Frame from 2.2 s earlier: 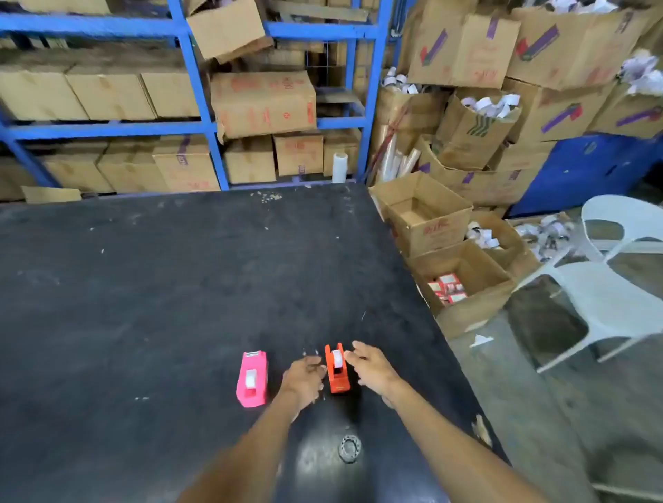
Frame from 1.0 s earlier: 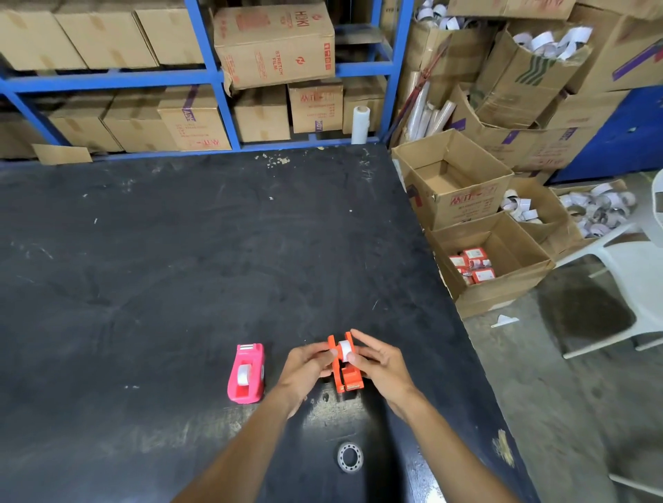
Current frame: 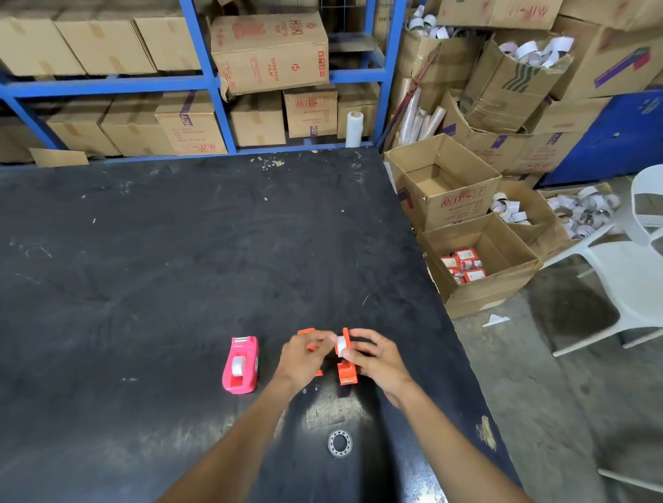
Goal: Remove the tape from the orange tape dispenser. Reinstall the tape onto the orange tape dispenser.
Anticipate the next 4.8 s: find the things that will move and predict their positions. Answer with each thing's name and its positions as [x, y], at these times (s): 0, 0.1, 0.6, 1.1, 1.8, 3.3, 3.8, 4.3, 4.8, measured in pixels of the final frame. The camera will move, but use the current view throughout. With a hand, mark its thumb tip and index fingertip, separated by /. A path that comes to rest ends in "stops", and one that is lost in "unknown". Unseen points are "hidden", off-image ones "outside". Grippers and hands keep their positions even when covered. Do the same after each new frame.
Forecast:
orange tape dispenser body: [347, 361] [347, 364] [388, 386] [397, 402] [348, 406] [334, 386] [345, 369] [345, 362] [336, 358]
orange dispenser side cover: [309, 342] [308, 343] [312, 361] [312, 361] [312, 361] [312, 361] [310, 354] [313, 348] [321, 353]
small clear tape roll: [341, 345] [340, 346] [372, 432] [376, 442] stops
small clear tape roll: [340, 443] [340, 443] [342, 442] [345, 440] [329, 385] [328, 363] [342, 354] [342, 349] [336, 343]
left hand: [333, 335]/[337, 334] [339, 341]/[343, 339] [378, 435]/[376, 417] [358, 453]/[355, 427] [323, 381]/[333, 370] [327, 352]/[334, 345] [313, 345]/[308, 338] [322, 349]/[308, 324] [325, 357]/[320, 328]
right hand: [340, 352]/[345, 334] [340, 354]/[346, 335] [383, 378]/[389, 361] [393, 394]/[396, 374] [347, 392]/[349, 368] [330, 374]/[332, 351] [343, 364]/[347, 343] [339, 359]/[347, 339] [335, 351]/[337, 331]

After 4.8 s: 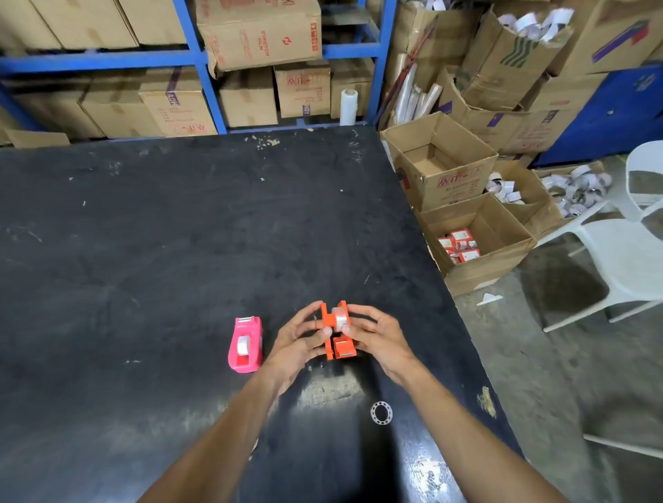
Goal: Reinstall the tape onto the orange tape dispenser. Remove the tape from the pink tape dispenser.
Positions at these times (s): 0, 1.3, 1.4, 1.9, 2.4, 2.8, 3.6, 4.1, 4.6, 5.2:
pink tape dispenser: [246, 344] [246, 344] [246, 344] [246, 344] [246, 344] [246, 344] [246, 344] [246, 344] [246, 344] [254, 331]
left hand: [331, 333]/[324, 305] [334, 332]/[322, 301] [335, 338]/[329, 311] [338, 334]/[339, 325] [334, 338]/[329, 299] [339, 336]/[335, 298] [336, 337]/[330, 298] [336, 337]/[321, 300] [335, 343]/[336, 321] [257, 332]/[269, 321]
right hand: [342, 327]/[342, 307] [339, 321]/[341, 302] [340, 320]/[342, 303] [342, 332]/[352, 326] [343, 327]/[335, 311] [345, 317]/[341, 315] [349, 364]/[349, 363] [364, 342]/[355, 329] [358, 335]/[345, 316] [313, 334]/[311, 320]

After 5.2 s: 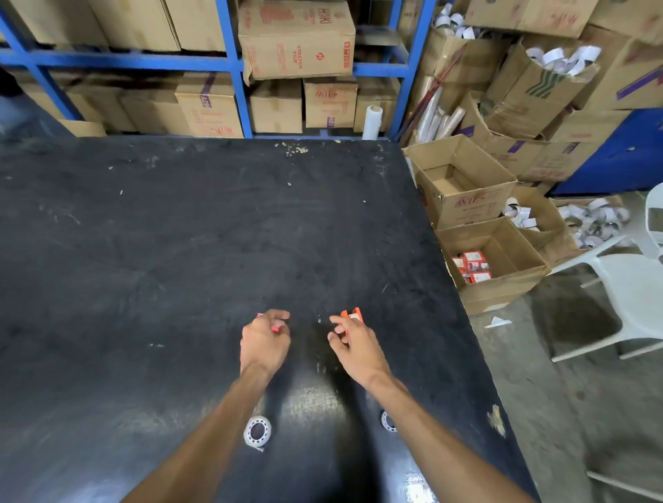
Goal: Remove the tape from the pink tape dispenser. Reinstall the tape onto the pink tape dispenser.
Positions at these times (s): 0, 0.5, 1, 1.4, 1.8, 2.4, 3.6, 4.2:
pink tape dispenser: [273, 328] [263, 341] stops
small clear tape roll: [262, 340] [263, 340] [259, 342] [260, 330] [269, 343] [262, 373] [292, 447] [297, 444]
small translucent tape spindle: hidden hidden hidden hidden [263, 344] [253, 380] [211, 454] [185, 447]
left hand: [278, 328]/[290, 319] [250, 353]/[252, 340] [247, 354]/[250, 335] [246, 353]/[251, 336] [250, 352]/[255, 344] [252, 391]/[256, 376] [209, 467]/[204, 459] [184, 454]/[182, 452]
right hand: [332, 335]/[330, 321] [262, 349]/[263, 325] [259, 351]/[256, 336] [262, 338]/[251, 320] [273, 360]/[260, 335] [259, 388]/[268, 374] [277, 466]/[277, 438] [242, 448]/[236, 421]

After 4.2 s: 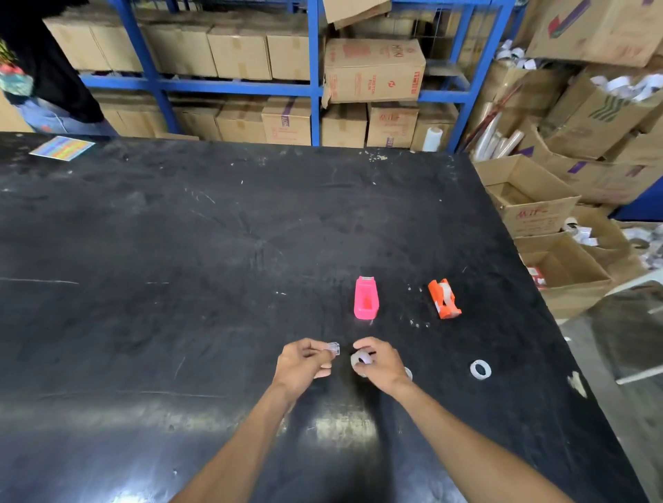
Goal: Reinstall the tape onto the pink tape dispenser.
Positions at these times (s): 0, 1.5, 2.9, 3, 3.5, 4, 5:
small clear tape roll: [362, 359] [366, 295] [367, 297] [366, 297] [366, 296] [367, 300] [366, 301]
small translucent tape spindle: [334, 348] [361, 293] hidden hidden hidden hidden hidden
left hand: [333, 353]/[330, 352] [355, 297]/[359, 296] [352, 301]/[358, 290] stops
right hand: [361, 368]/[354, 350] [368, 302]/[366, 284] [380, 292]/[364, 290] [377, 290]/[365, 286] [369, 296]/[362, 291] [368, 315]/[361, 314] [397, 303]/[400, 285]

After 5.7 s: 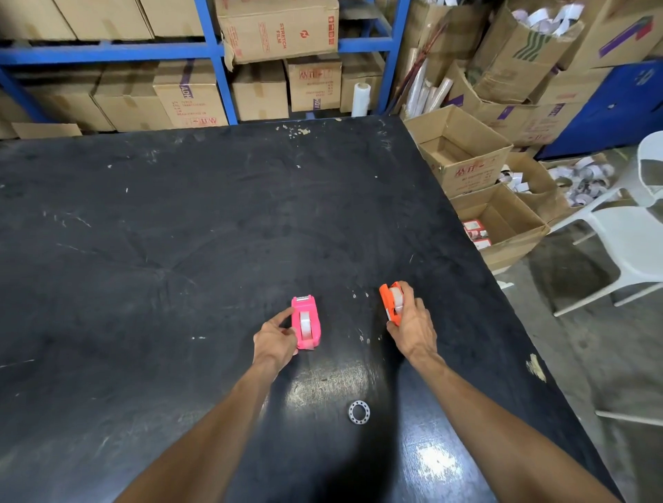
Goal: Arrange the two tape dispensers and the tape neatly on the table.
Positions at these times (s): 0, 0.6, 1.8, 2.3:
small clear tape roll: [439, 379] [439, 379] [288, 347] [255, 335]
small clear tape roll: [358, 412] [358, 412] [246, 352] [229, 339]
left hand: [288, 333]/[294, 309] [303, 328]/[303, 324] [251, 364]/[251, 356] [230, 347]/[231, 325]
right hand: [389, 326]/[400, 285] [395, 337]/[426, 294] [292, 357]/[279, 335] [269, 339]/[250, 318]

